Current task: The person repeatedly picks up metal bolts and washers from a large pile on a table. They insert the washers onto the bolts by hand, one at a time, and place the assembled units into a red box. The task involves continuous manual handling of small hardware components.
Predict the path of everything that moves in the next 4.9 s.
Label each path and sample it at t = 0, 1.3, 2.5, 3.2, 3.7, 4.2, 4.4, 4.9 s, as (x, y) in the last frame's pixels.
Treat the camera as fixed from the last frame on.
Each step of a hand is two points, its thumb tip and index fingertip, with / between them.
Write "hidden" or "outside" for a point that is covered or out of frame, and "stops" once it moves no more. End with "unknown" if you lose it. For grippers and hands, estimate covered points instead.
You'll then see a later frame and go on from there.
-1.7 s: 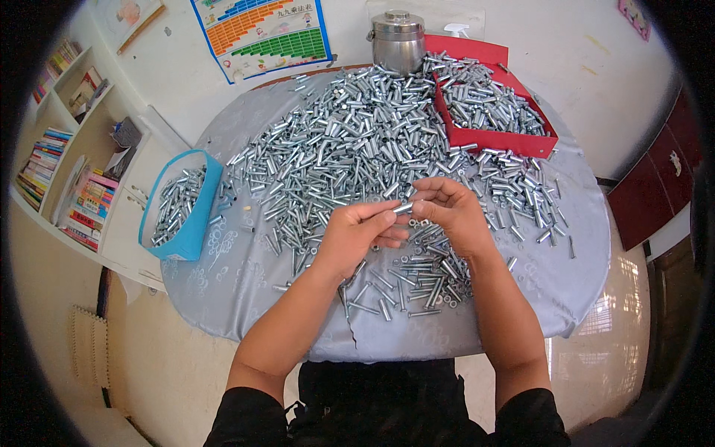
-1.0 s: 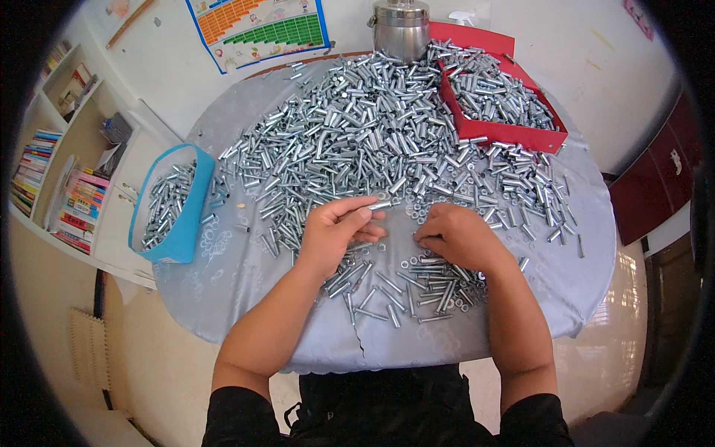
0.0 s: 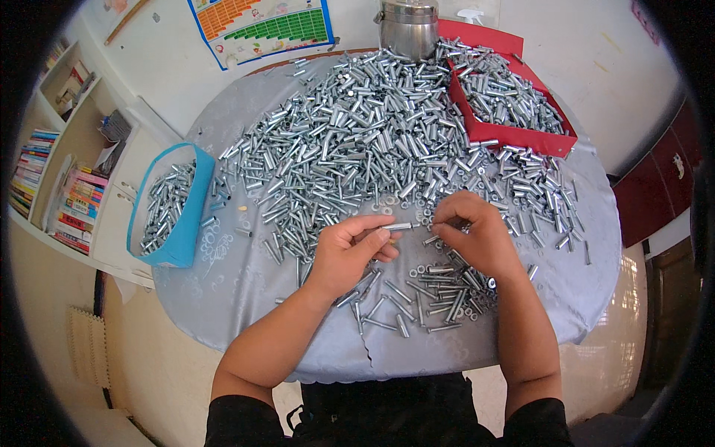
small silver nut: (430, 227) (419, 227) (415, 219) (417, 224) (418, 225) (419, 226) (417, 225) (418, 231)
right hand: (441, 229)/(441, 224) (423, 234)/(421, 221) (419, 228)/(417, 213) (421, 222)/(420, 221) (418, 233)/(420, 223) (420, 239)/(423, 228) (418, 235)/(421, 225) (417, 232)/(419, 231)

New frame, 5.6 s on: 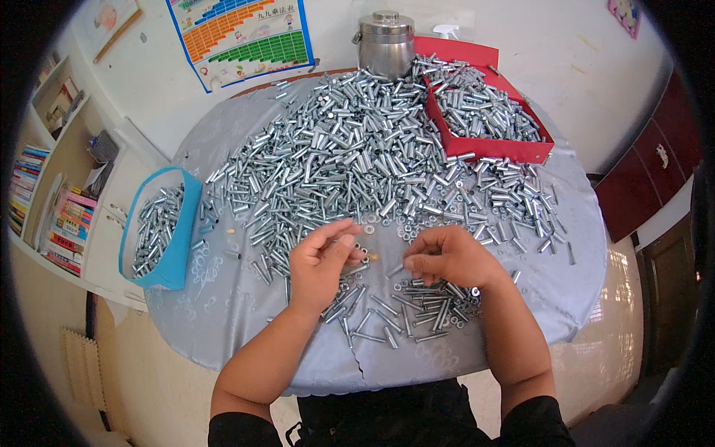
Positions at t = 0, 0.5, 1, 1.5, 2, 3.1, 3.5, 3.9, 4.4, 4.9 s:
silver threaded bolt: hidden hidden (356, 262) (361, 255) (366, 245) (379, 242) (374, 237) (372, 242) stops
silver metal sleeve: hidden hidden hidden hidden (422, 247) (385, 244) (373, 237) (370, 242) stops
left hand: (348, 238)/(351, 223) (336, 231)/(340, 219) (364, 267)/(361, 257) (365, 259)/(361, 252) (350, 240)/(354, 228) (371, 255)/(375, 237) (356, 245)/(361, 235) (354, 247)/(358, 237) (355, 247)/(359, 238) (356, 249)/(364, 238)
right hand: (410, 259)/(407, 258) (476, 182)/(463, 185) (466, 189)/(454, 195) (444, 269)/(452, 259) (421, 249)/(419, 238) (406, 251)/(403, 241) (424, 236)/(422, 232) (451, 270)/(443, 263) (443, 273)/(432, 265) (423, 257)/(424, 254)

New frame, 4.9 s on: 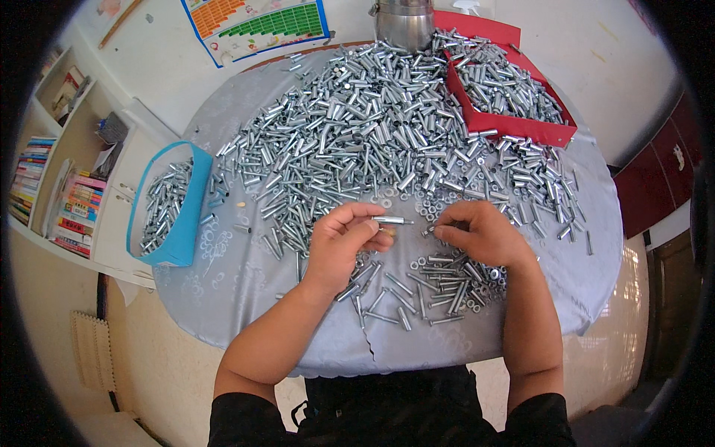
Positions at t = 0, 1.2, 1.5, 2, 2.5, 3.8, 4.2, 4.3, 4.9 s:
silver threaded bolt: (391, 220) (386, 210) (382, 207) (377, 203) (397, 214) (395, 215) (395, 214) (393, 213) (399, 217)
silver metal sleeve: (389, 220) (385, 210) (381, 207) (377, 203) (395, 214) (394, 215) (393, 214) (392, 213) (397, 217)
flat silver washer: (432, 229) (398, 207) (393, 204) (401, 207) (409, 211) (408, 213) (407, 212) (407, 212) (412, 215)
small silver nut: hidden hidden hidden hidden hidden hidden hidden (417, 237) (419, 214)
left hand: (373, 223)/(382, 211) (372, 220)/(378, 206) (366, 216)/(373, 203) (361, 210)/(373, 201) (377, 220)/(385, 208) stops
right hand: (442, 235)/(444, 231) (433, 237)/(433, 230) (449, 244)/(446, 238) (443, 244)/(446, 243) (429, 215)/(433, 209) (421, 235)/(424, 222) (422, 267)/(419, 257) (423, 243)/(421, 233) (423, 224)/(424, 210)

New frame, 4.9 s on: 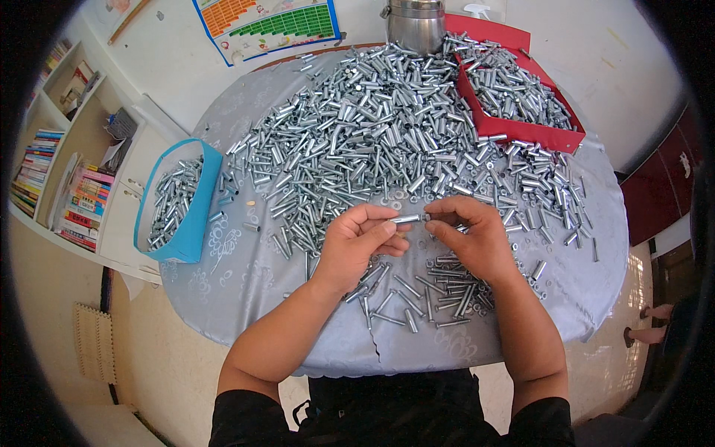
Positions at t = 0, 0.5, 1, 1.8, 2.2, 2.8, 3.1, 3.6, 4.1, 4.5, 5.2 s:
silver threaded bolt: (408, 219) (407, 220) (407, 221) (407, 221) (408, 221) (424, 248) hidden hidden hidden hidden hidden
silver metal sleeve: (407, 219) (407, 220) (407, 221) (407, 221) (408, 221) (424, 248) hidden hidden hidden hidden hidden
right hand: (432, 227)/(433, 213) (436, 217)/(437, 216) (431, 231)/(435, 227) (430, 227)/(434, 225) (428, 230)/(430, 221) (438, 237)/(435, 241) (526, 157)/(506, 140) (496, 171)/(482, 176) (487, 174)/(479, 180) (494, 171)/(484, 177) (483, 210)/(486, 206)

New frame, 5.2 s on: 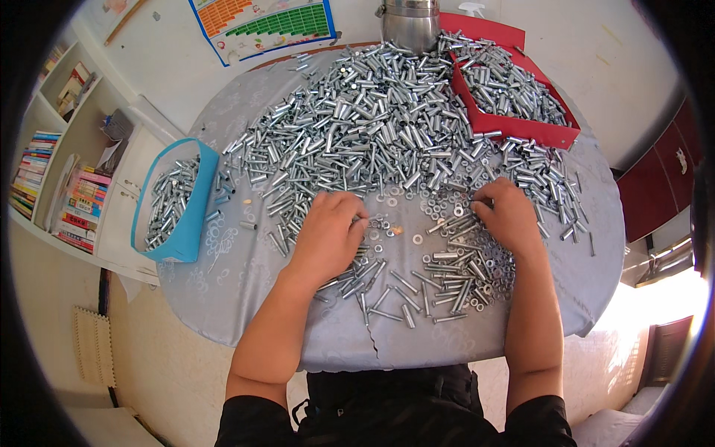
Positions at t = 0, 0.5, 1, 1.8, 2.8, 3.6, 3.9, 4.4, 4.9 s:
silver threaded bolt: (364, 220) (388, 220) (397, 222) (397, 215) (391, 214) (402, 218) (403, 221) (395, 206) (393, 207)
silver metal sleeve: hidden hidden (435, 201) (420, 209) (391, 214) (401, 218) (403, 221) (393, 208) (391, 207)
flat silver washer: hidden (417, 239) (417, 239) (417, 239) (417, 239) (418, 216) (419, 219) (406, 205) (405, 204)
left hand: (363, 224)/(363, 216) (376, 228)/(383, 217) (384, 226)/(391, 220) (379, 221)/(388, 214) (377, 216)/(384, 208) (386, 224)/(395, 212) (388, 227)/(399, 216) (379, 214)/(386, 201) (377, 214)/(385, 201)
right hand: (479, 206)/(481, 202) (473, 212)/(471, 204) (447, 200)/(441, 188) (435, 214)/(430, 201) (427, 241)/(425, 233) (421, 222)/(422, 211) (431, 214)/(429, 206) (438, 212)/(440, 204) (428, 210)/(433, 202)

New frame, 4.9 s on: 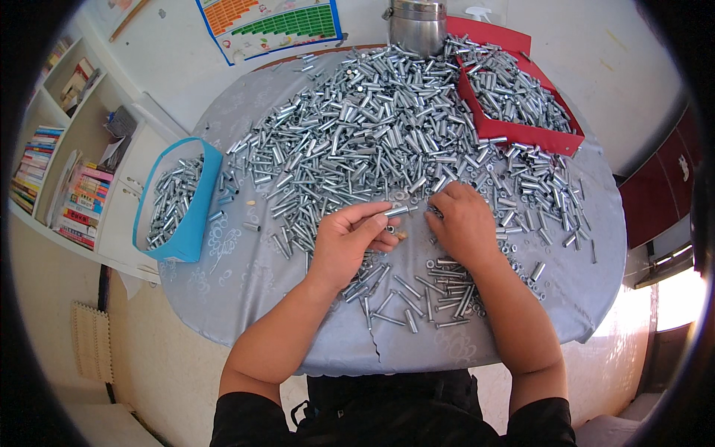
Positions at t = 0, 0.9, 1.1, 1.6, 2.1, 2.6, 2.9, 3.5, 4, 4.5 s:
right hand: (433, 215)/(438, 207) (433, 208)/(435, 208) (431, 209)/(429, 210) (426, 219)/(424, 213) (428, 218)/(427, 209) (428, 219)/(427, 211) (428, 220)/(429, 210) (426, 227)/(431, 218) (440, 259)/(437, 247) (436, 265)/(440, 261)

